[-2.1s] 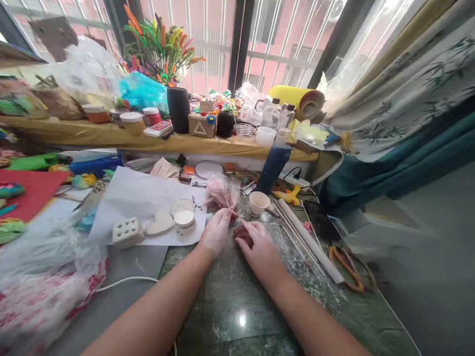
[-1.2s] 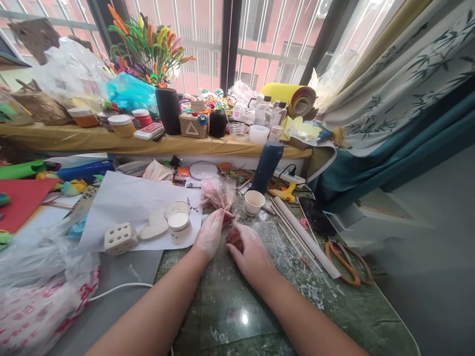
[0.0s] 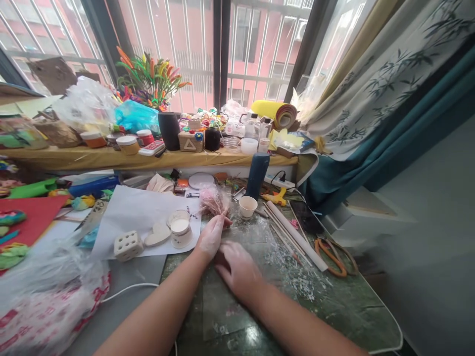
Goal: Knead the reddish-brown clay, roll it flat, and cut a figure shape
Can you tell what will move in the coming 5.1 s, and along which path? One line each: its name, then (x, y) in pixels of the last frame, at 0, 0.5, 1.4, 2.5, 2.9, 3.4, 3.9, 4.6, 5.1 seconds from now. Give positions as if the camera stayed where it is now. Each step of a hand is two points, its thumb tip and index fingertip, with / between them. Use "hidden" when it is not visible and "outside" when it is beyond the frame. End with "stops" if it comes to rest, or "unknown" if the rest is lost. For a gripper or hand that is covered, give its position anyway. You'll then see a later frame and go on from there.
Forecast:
reddish-brown clay lump: (220, 258) (241, 243) (239, 229) (271, 226) (222, 232) (253, 238) (255, 239) (258, 242) (239, 232)
left hand: (223, 216)/(230, 225) (226, 218)/(230, 226) (257, 244)/(250, 222) (232, 219)/(236, 220) (217, 210)/(225, 223) (245, 236)/(247, 222) (224, 213)/(235, 218) (261, 264)/(257, 225) (228, 215)/(236, 217)
right hand: (225, 266)/(218, 251) (240, 246)/(238, 234) (254, 221)/(223, 229) (278, 216)/(272, 221) (247, 227)/(243, 223) (258, 222)/(252, 226) (259, 230)/(255, 218) (264, 221)/(255, 229) (256, 234)/(256, 218)

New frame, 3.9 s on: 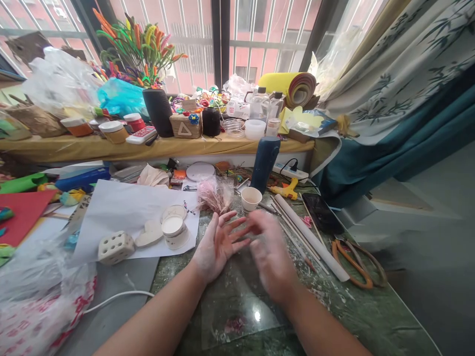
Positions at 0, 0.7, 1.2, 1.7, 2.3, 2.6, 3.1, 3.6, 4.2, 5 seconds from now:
reddish-brown clay lump: (259, 245) (263, 251) (239, 238) (253, 267) (304, 236) (214, 227) (251, 256) (317, 228) (275, 232) (227, 236)
left hand: (220, 213)/(235, 218) (267, 286)/(261, 230) (225, 216)/(236, 216) unknown
right hand: (264, 237)/(259, 220) (271, 223)/(260, 232) (260, 243)/(261, 222) (256, 233)/(235, 240) (318, 218)/(307, 229) (241, 256)/(234, 232) (261, 226)/(249, 232) (324, 225)/(317, 224) (252, 231)/(233, 238) (270, 231)/(260, 221)

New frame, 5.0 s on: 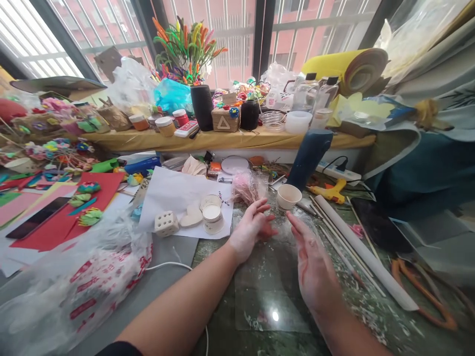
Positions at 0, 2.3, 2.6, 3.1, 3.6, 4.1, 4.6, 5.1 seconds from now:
reddish-brown clay lump: (265, 227) hidden (247, 218) (314, 248) (251, 220) (302, 244) (317, 226) (243, 212)
left hand: (268, 212)/(268, 204) (243, 196)/(249, 194) (249, 198)/(252, 213) (283, 233)/(283, 210) (252, 199)/(254, 207) (297, 251)/(300, 231) (247, 198)/(249, 202) (242, 195)/(246, 200)

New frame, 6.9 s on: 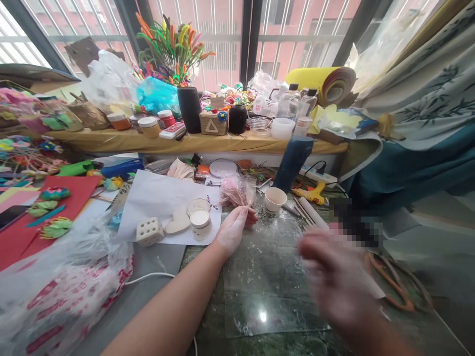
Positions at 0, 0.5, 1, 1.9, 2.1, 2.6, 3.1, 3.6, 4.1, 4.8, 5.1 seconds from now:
reddish-brown clay lump: hidden (256, 256) (260, 256) (260, 254) (260, 253) (250, 274) (284, 243) (252, 262) (264, 251) (285, 232) (263, 253)
left hand: (248, 208)/(254, 215) (250, 210)/(255, 217) (251, 210)/(256, 218) (254, 212)/(256, 219) stops

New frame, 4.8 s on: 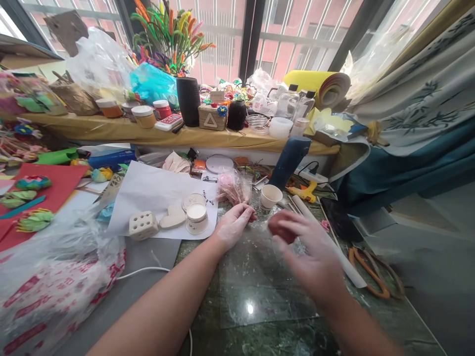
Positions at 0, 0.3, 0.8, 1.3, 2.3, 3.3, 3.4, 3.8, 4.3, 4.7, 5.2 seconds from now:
reddish-brown clay lump: (283, 226) (261, 246) (265, 240) (299, 238) (261, 248) (257, 243) (257, 243) (251, 255) (257, 253) (263, 251) (263, 251)
right hand: (280, 242)/(281, 227) (274, 262)/(270, 243) (264, 250)/(268, 233) (291, 250)/(296, 228) (275, 267)/(272, 250) (272, 244)/(273, 227) (264, 243)/(267, 225) (250, 271)/(243, 245) unknown

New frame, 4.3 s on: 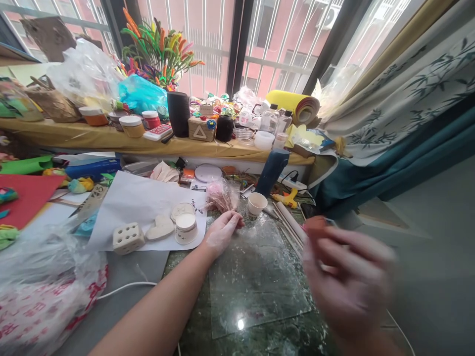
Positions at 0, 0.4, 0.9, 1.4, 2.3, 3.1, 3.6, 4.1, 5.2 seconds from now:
reddish-brown clay lump: (246, 259) (251, 256) (251, 256) (251, 256) (253, 253) (248, 261) (255, 257) (255, 257) (267, 257)
left hand: (241, 215)/(242, 221) (241, 215)/(243, 221) (237, 213)/(241, 220) (231, 208)/(237, 216) (234, 208)/(238, 216) (237, 210)/(239, 217) (237, 210)/(240, 217) (236, 210)/(239, 217) (267, 269)/(273, 248)

